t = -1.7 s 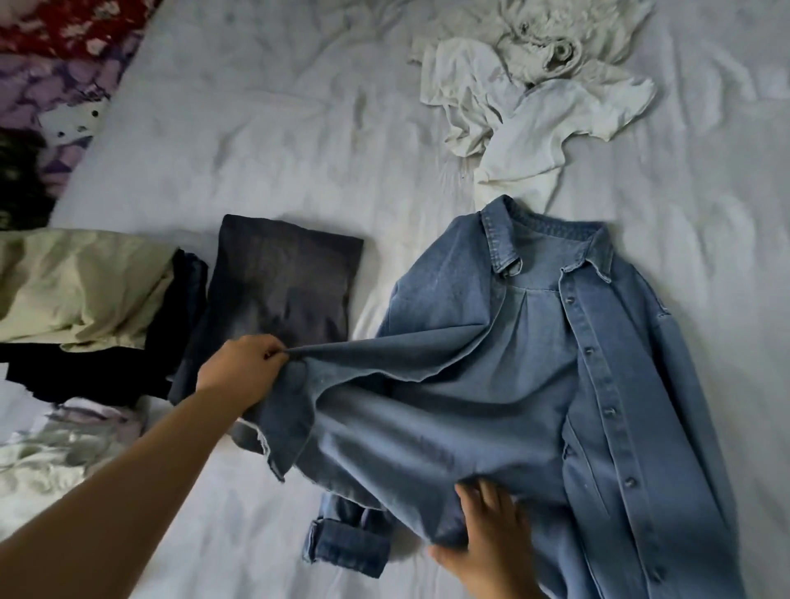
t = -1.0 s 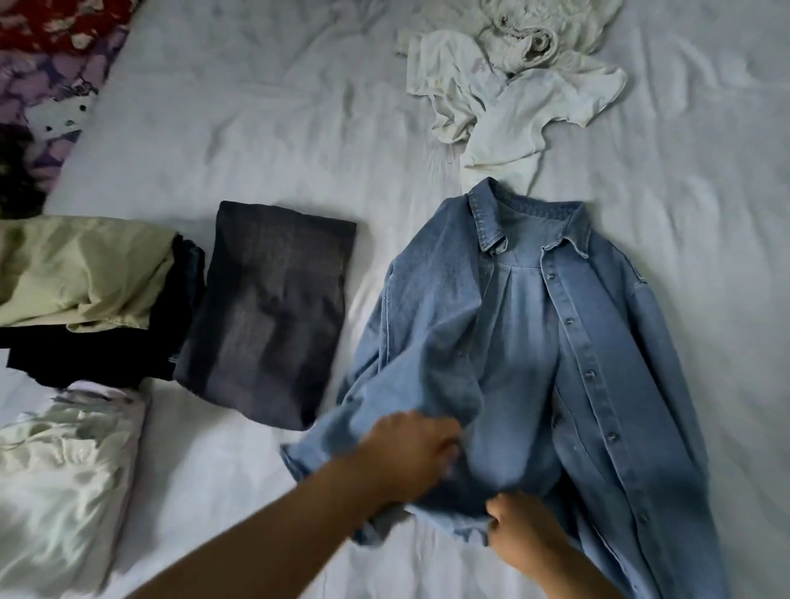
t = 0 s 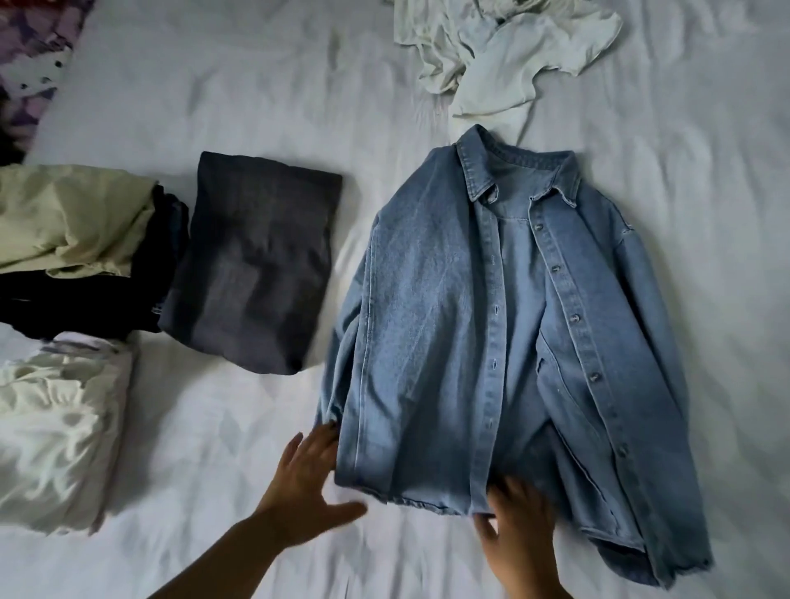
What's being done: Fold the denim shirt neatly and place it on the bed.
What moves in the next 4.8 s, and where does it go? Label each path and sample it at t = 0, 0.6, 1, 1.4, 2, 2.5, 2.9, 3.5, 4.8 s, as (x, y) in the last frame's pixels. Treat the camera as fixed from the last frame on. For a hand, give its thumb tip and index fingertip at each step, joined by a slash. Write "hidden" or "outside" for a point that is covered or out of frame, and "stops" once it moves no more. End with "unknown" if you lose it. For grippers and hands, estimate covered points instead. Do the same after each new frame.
blue denim shirt: (512, 333) (508, 344) (494, 349) (490, 347) (470, 349) (470, 357) (474, 359) (490, 355) (515, 349)
left hand: (364, 501)/(352, 441) (257, 450)/(269, 432) (245, 476)/(274, 415) (251, 419)/(232, 417) (248, 432)/(280, 410) (260, 406)/(250, 427) (210, 424)/(228, 423) outside/(5, 316) (375, 439)/(332, 426)
right hand: (481, 516)/(481, 500) (404, 463)/(407, 435) (291, 445)/(301, 441) (308, 417)/(313, 421) (302, 401)/(298, 430) (318, 419)/(332, 445) (246, 484)/(214, 439) (278, 430)/(283, 386) (567, 589)/(567, 510)

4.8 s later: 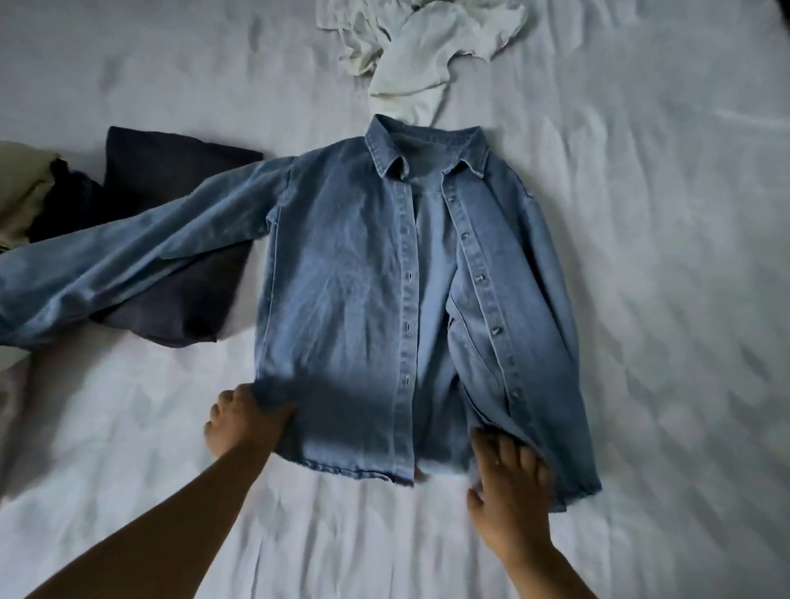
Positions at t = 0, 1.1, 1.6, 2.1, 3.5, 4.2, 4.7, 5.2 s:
blue denim shirt: (426, 309) (421, 357) (427, 351) (441, 358) (402, 367) (415, 361) (418, 361) (433, 368)
left hand: (292, 402)/(249, 394) (377, 493)/(379, 461) (472, 450)/(480, 425) (447, 431)/(459, 436) (351, 492)/(354, 495) (375, 515)/(379, 527) (408, 530)/(428, 477) (451, 340)/(449, 327)
right hand: (471, 525)/(475, 455) (541, 457)/(536, 457) (528, 438)/(557, 428) (502, 369)/(532, 385) outside/(577, 520) (609, 553)/(613, 543) (579, 593)/(562, 526) (577, 337)/(574, 351)

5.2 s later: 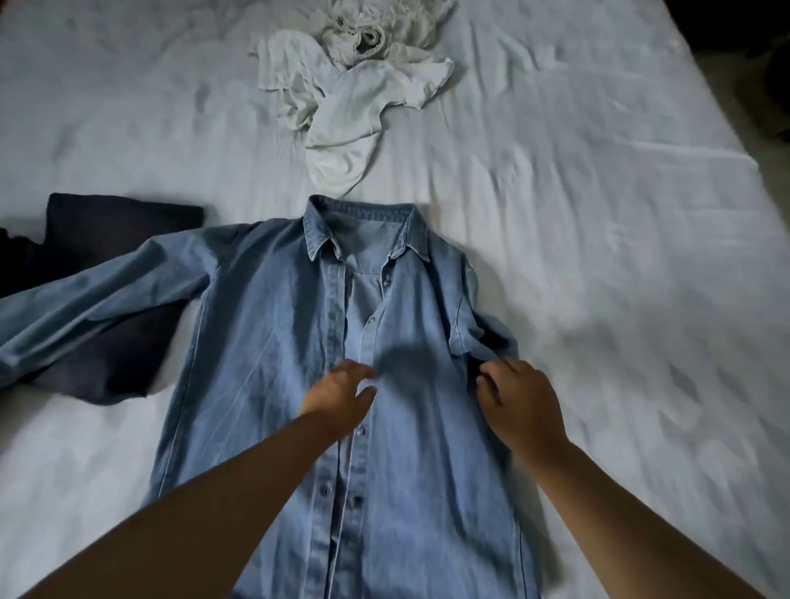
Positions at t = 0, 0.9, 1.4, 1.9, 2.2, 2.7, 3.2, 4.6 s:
blue denim shirt: (352, 414) (364, 346) (354, 354) (352, 369) (345, 373) (353, 391) (341, 396) (356, 396)
left hand: (373, 384)/(375, 370) (374, 224)/(374, 227) (375, 287)/(363, 266) (348, 300)/(347, 292) (442, 362)/(431, 345) (463, 446)/(421, 383) (355, 496)/(337, 490) (525, 495)/(525, 455)
right hand: (486, 375)/(488, 388) (496, 236)/(493, 230) (462, 303)/(477, 292) (511, 325)/(510, 310) (514, 390)/(521, 399) (609, 405)/(619, 401) (452, 540)/(453, 500) (557, 497)/(586, 508)

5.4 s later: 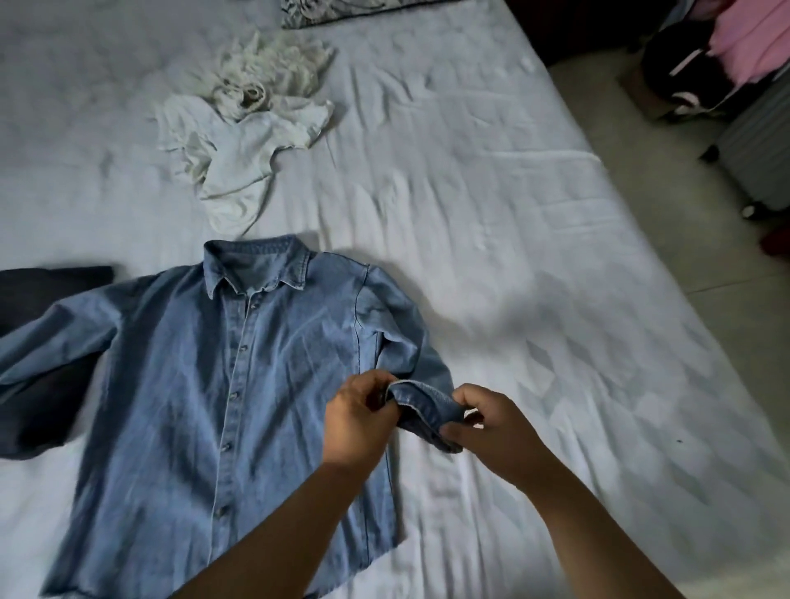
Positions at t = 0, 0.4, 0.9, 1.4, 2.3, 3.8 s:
blue denim shirt: (237, 408) (227, 420) (229, 426) (229, 429) (238, 421) (248, 390)
left hand: (401, 400)/(405, 383) (397, 403)/(391, 407) (413, 401)/(426, 405) (421, 437)/(437, 389) (476, 503)/(479, 476) (249, 350)/(251, 348)
right hand: (444, 432)/(452, 424) (473, 404)/(471, 394) (469, 410)/(450, 392) (498, 422)/(490, 406) (584, 466)/(605, 463) (296, 323)/(305, 316)

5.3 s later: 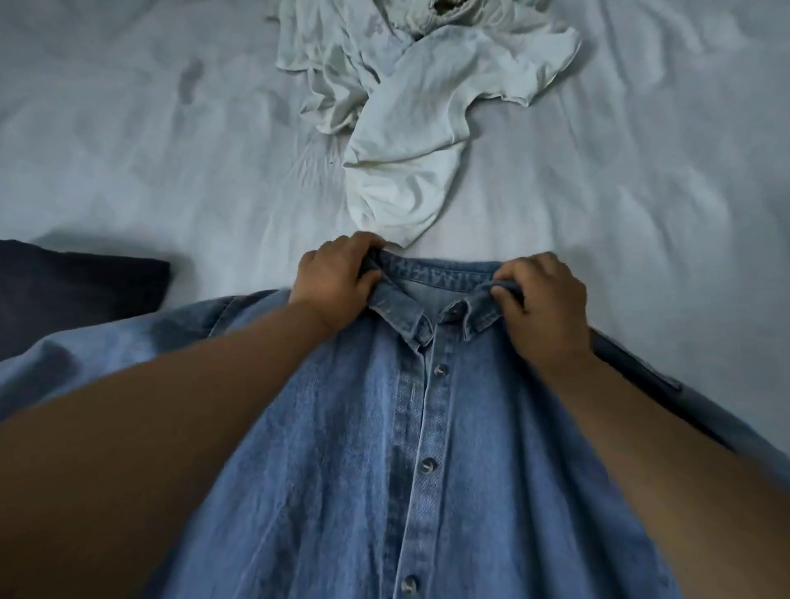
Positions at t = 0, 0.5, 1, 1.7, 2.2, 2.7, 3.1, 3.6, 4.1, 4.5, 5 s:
blue denim shirt: (426, 475) (419, 512) (417, 519) (417, 521) stops
left hand: (377, 267)/(379, 234) (408, 354)/(430, 307) (422, 353)/(422, 314) (405, 377)/(411, 383) (413, 371)/(421, 374) (420, 383)/(425, 383) (434, 391)/(417, 390) (408, 383)/(405, 387) (419, 393)/(419, 389) (419, 393)/(416, 388) (423, 385)/(422, 381)
right hand: (496, 285)/(502, 276) (407, 386)/(442, 379) (445, 379)/(445, 387) (437, 380)/(432, 368) (431, 372)/(419, 372) (433, 374)/(422, 376) (430, 383)/(420, 380) (431, 378)/(419, 373) (433, 387)/(419, 386) (429, 387)/(419, 388) (433, 382)/(423, 384)

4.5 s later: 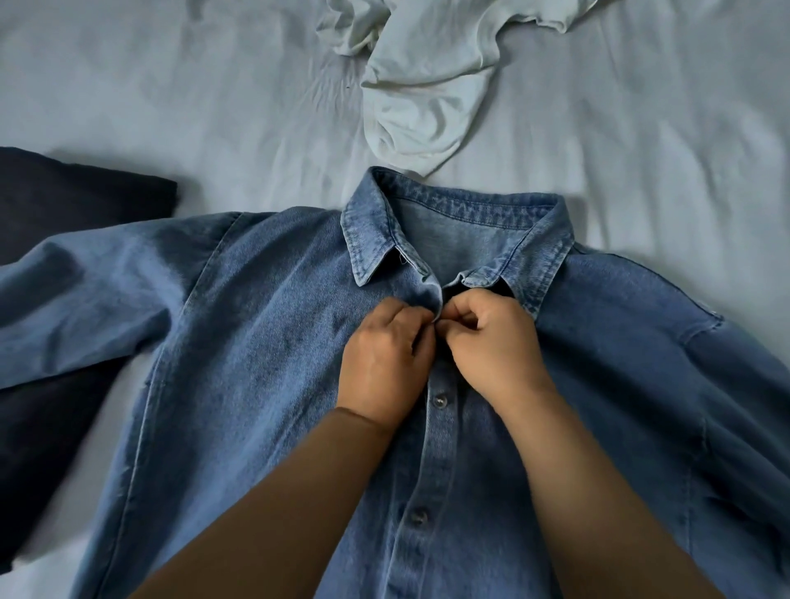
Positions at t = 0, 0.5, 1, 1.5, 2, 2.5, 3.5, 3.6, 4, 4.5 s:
left hand: (433, 321)/(430, 320) (438, 315)/(436, 313) (434, 310)/(432, 308) (436, 311)/(439, 308) (433, 309)/(445, 306) (444, 302)/(446, 293) (441, 302)/(431, 296) stops
right hand: (444, 319)/(434, 319) (449, 315)/(438, 312) (455, 313)/(439, 315) (448, 313)/(443, 305) (435, 306)/(440, 277) (444, 317)/(439, 287) (447, 321)/(440, 291) (451, 322)/(441, 290) (459, 319)/(443, 287) (442, 318)/(441, 278)

